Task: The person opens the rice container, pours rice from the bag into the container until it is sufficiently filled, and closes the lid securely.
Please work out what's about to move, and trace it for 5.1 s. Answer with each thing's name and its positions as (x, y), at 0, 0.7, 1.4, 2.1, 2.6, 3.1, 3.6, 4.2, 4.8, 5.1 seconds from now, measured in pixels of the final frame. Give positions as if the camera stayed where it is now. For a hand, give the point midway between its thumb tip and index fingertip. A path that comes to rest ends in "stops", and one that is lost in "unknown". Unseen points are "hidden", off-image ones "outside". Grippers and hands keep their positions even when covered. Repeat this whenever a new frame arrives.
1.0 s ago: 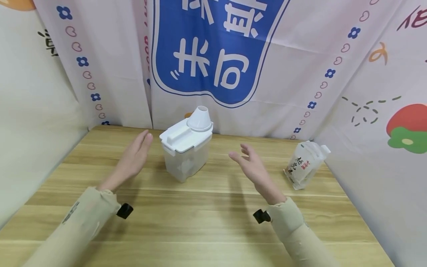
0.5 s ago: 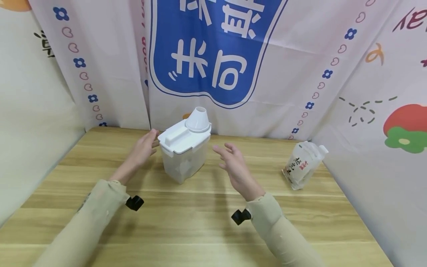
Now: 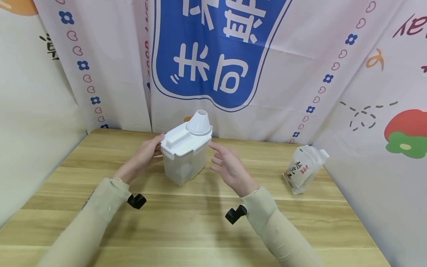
white lidded plastic rice container: (187, 151) (192, 153) (197, 155) (201, 163) (204, 172) (205, 175) (206, 175) stops
left hand: (160, 136) (169, 144) (178, 150) (180, 160) (184, 170) (184, 173) (184, 174) stops
right hand: (211, 146) (204, 145) (201, 147) (204, 156) (208, 166) (209, 168) (210, 169) stops

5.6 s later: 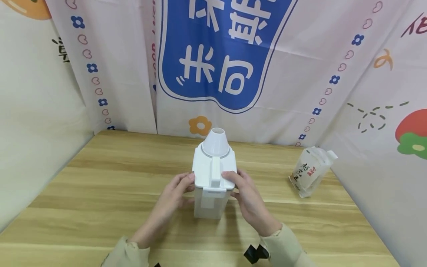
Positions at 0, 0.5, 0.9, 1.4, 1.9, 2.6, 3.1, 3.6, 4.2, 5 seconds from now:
left hand: (189, 173) (189, 157) stops
right hand: (218, 170) (214, 161) stops

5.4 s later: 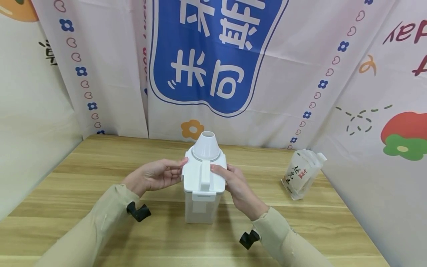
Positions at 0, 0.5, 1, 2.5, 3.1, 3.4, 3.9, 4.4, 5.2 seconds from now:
left hand: (182, 163) (183, 162) (183, 162) (189, 172) (194, 183) stops
right hand: (205, 166) (205, 166) (206, 166) (205, 166) (205, 170) (215, 170) (219, 168) (218, 169) (216, 171)

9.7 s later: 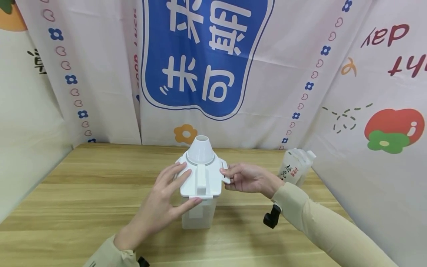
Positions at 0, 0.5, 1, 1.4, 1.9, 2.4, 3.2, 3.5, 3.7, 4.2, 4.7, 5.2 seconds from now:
right hand: (214, 171) (215, 171) (215, 170) (215, 170) (215, 170) (215, 170) (215, 171) (215, 171) (216, 171) (216, 171) (208, 158) (202, 156)

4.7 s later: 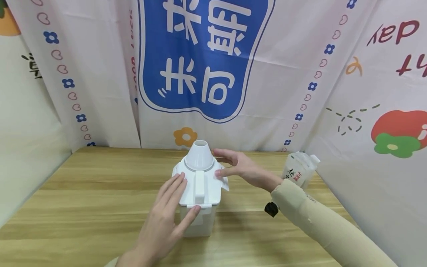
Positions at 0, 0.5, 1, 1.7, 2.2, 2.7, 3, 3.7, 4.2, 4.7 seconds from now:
white lidded plastic rice container: (199, 191) (199, 191) (205, 193) (207, 197) (210, 197) (210, 197) stops
left hand: (186, 193) (186, 194) (193, 192) (189, 187) (179, 182) (178, 180) (179, 179) (181, 181) (181, 181) (174, 174)
right hand: (207, 163) (201, 161) (209, 165) (221, 174) (231, 185) (232, 183) stops

